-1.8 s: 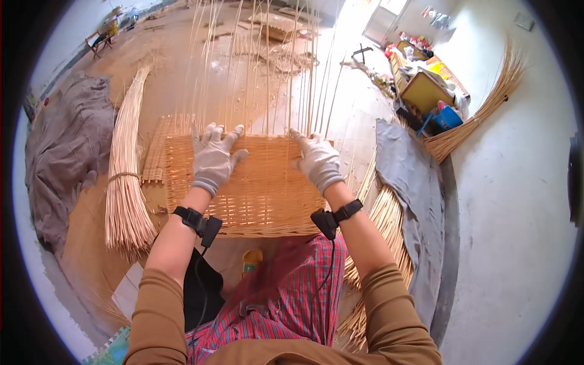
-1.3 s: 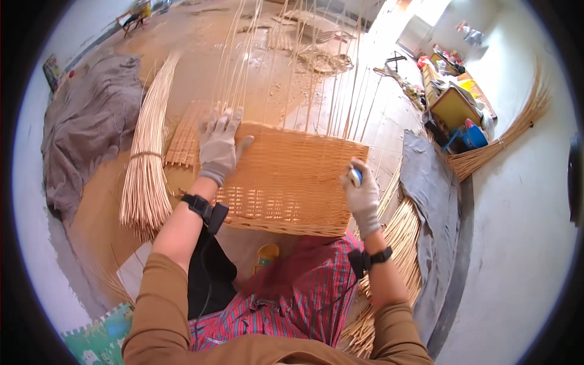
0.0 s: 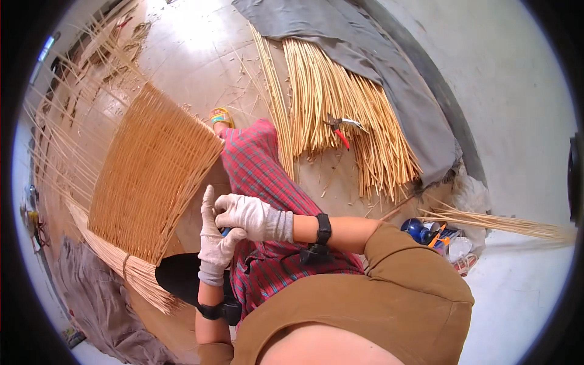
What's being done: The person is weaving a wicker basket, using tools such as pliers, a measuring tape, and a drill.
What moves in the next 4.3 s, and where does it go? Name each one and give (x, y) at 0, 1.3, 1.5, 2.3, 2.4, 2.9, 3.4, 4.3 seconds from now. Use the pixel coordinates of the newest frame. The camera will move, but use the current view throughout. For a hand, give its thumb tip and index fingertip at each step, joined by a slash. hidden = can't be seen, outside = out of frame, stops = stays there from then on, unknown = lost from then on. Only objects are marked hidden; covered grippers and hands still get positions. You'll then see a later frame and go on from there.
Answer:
blue tape measure: (225, 233) (205, 229) (177, 213) (164, 166) (194, 185) (226, 200) (200, 229) (203, 240)
red-handled pruning shears: (338, 129) (332, 120) (294, 176) (264, 193) (258, 188) (248, 190) (252, 190) (256, 189)
left hand: (244, 235)/(207, 187) (177, 214)/(194, 212) (148, 197)/(169, 193) (138, 161)/(155, 153) (165, 175)/(183, 169) (201, 190)/(206, 183) (177, 221)/(183, 215) (180, 230)/(188, 228)
right hand: (230, 236)/(222, 225) (338, 134)/(340, 123) (310, 171)/(295, 161) (270, 193)/(265, 182) (263, 188)/(263, 185) (258, 191)/(256, 187) (260, 188)/(260, 184) (264, 187)/(264, 181)

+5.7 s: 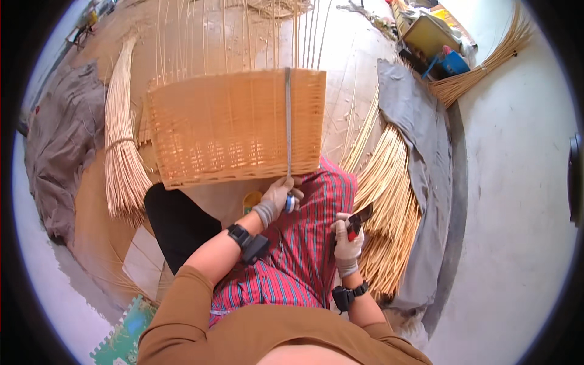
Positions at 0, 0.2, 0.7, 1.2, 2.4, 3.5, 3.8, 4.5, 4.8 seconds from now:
rectangular wicker basket: (239, 126) (239, 126) (239, 126) (240, 145) (236, 139) (231, 139) (236, 139) stops
blue tape measure: (289, 202) (278, 190) hidden hidden hidden hidden hidden hidden hidden
red-handled pruning shears: (356, 224) (355, 223) (328, 222) (330, 223) (321, 85) (259, 94) (297, 73) (327, 82) (319, 82)
left hand: (291, 172)/(297, 180) (278, 163)/(285, 170) (273, 136)/(275, 134) (276, 126)/(288, 108) (279, 117)/(273, 114) (253, 142)/(254, 136) (292, 213)/(302, 211) (290, 113)/(283, 114) (289, 114)/(282, 115)
right hand: (341, 219)/(339, 214) (341, 221)/(339, 217) (314, 233)/(328, 211) (313, 234)/(326, 213) (343, 71)/(337, 71) (294, 91)/(282, 80) (331, 67)/(322, 60) (348, 70)/(339, 67) (338, 76)/(323, 71)

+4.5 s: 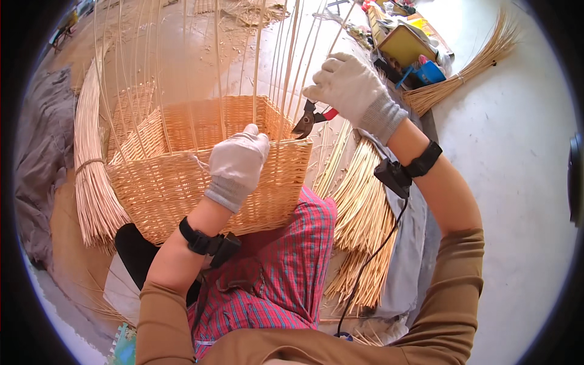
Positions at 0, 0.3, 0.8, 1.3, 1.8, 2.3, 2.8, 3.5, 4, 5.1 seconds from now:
rectangular wicker basket: (208, 172) (208, 170) (211, 168) (210, 171) (210, 171) (210, 171) (210, 171) (210, 171) (210, 171) (254, 170)
blue tape measure: hidden hidden hidden (270, 248) (265, 261) (258, 261) (317, 202) (342, 144) (331, 151) (266, 279)
red-handled pruning shears: (310, 119) (299, 119) (313, 121) (282, 204) (372, 193) (364, 242) stops
left hand: (265, 144)/(258, 145) (264, 144)/(257, 146) (261, 151)/(267, 136) (293, 214)/(280, 176) (279, 243)/(279, 236) (259, 242)/(261, 237) (104, 192)/(100, 185) (106, 165)/(104, 160) (104, 162)/(98, 156) (219, 127)/(212, 100)
right hand: (330, 96)/(321, 92) (318, 101)/(302, 95) (333, 110)/(330, 102) (279, 227)/(273, 217) (348, 202)/(350, 196) (314, 223)/(322, 191) (306, 186)/(309, 187) (323, 135)/(330, 135) (318, 148)/(322, 150) (251, 278)/(253, 270)

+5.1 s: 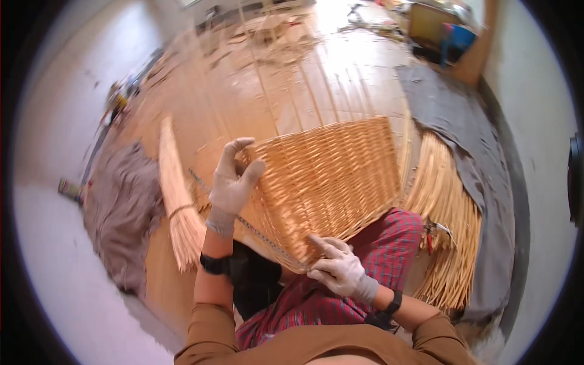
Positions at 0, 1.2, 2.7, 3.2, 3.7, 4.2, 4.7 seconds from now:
rectangular wicker basket: (315, 187) (279, 205) (279, 205) (278, 206) (279, 207) (279, 206) (276, 183)
blue tape measure: (321, 274) (331, 286) (298, 300) (296, 299) (297, 299) (290, 296) (268, 280)
left hand: (259, 158)/(252, 141) (186, 202)/(191, 199) (187, 205)/(192, 199) (188, 206)/(192, 199) (191, 202)/(195, 196) (192, 195)/(189, 195) (193, 179)/(193, 169)
right hand: (312, 275)/(315, 268) (332, 283)/(330, 285) (301, 293)/(297, 295) (298, 293)/(295, 295) (300, 292)/(296, 295) (292, 284)/(291, 288) (263, 264)/(269, 272)

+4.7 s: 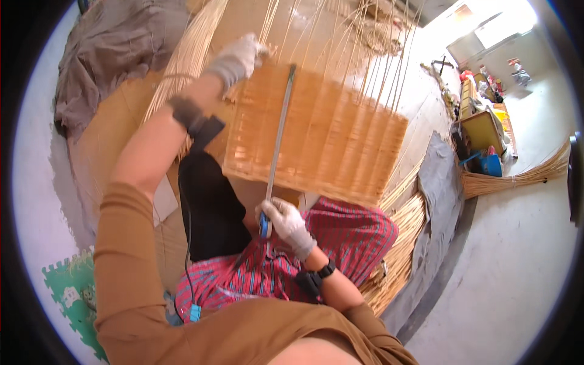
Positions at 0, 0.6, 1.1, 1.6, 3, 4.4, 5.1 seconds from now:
rectangular wicker basket: (312, 133) (314, 122) (314, 161) (313, 168) (314, 163) (311, 168) (314, 142)
blue tape measure: (265, 225) (265, 214) (296, 235) hidden hidden (309, 220) (294, 215)
left hand: (257, 64)/(266, 55) (261, 51)/(263, 43) (245, 101)/(259, 84) (259, 112)/(267, 107) (321, 129)/(325, 126) (229, 109)/(225, 87) (246, 66)/(243, 46)
right hand: (264, 203)/(260, 214) (264, 195)/(260, 203) (298, 206)/(286, 209) (295, 137)/(305, 119) (332, 137)/(333, 130) (315, 188)/(302, 192) (299, 184)/(286, 193)

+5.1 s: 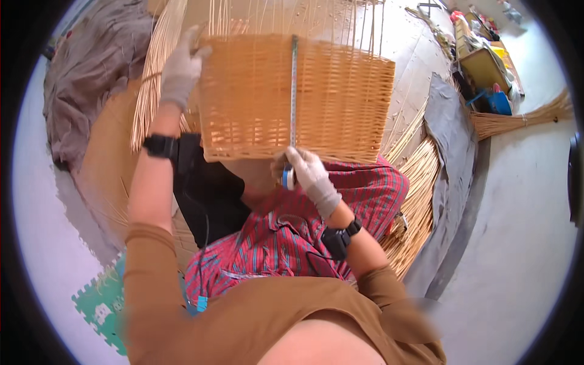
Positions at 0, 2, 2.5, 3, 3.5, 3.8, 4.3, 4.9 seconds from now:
rectangular wicker basket: (296, 100) (289, 128) (288, 131) (293, 127) (335, 124) (348, 98) (354, 98) (354, 98)
blue tape measure: (288, 179) (401, 128) (397, 137) (351, 188) (353, 212) (371, 172) (375, 261) (306, 247)
left hand: (206, 46)/(198, 29) (177, 92)/(177, 87) (169, 92)/(171, 87) (208, 139)/(180, 131) (248, 146)/(226, 125) (275, 106)/(264, 96) (310, 213)/(311, 207) (296, 212)/(301, 204)
right hand: (287, 146)/(276, 159) (395, 120)/(400, 125) (393, 128)/(395, 131) (353, 170)/(348, 170) (353, 202)/(350, 200) (366, 165)/(362, 168) (379, 243)/(368, 249) (310, 259)/(309, 258)

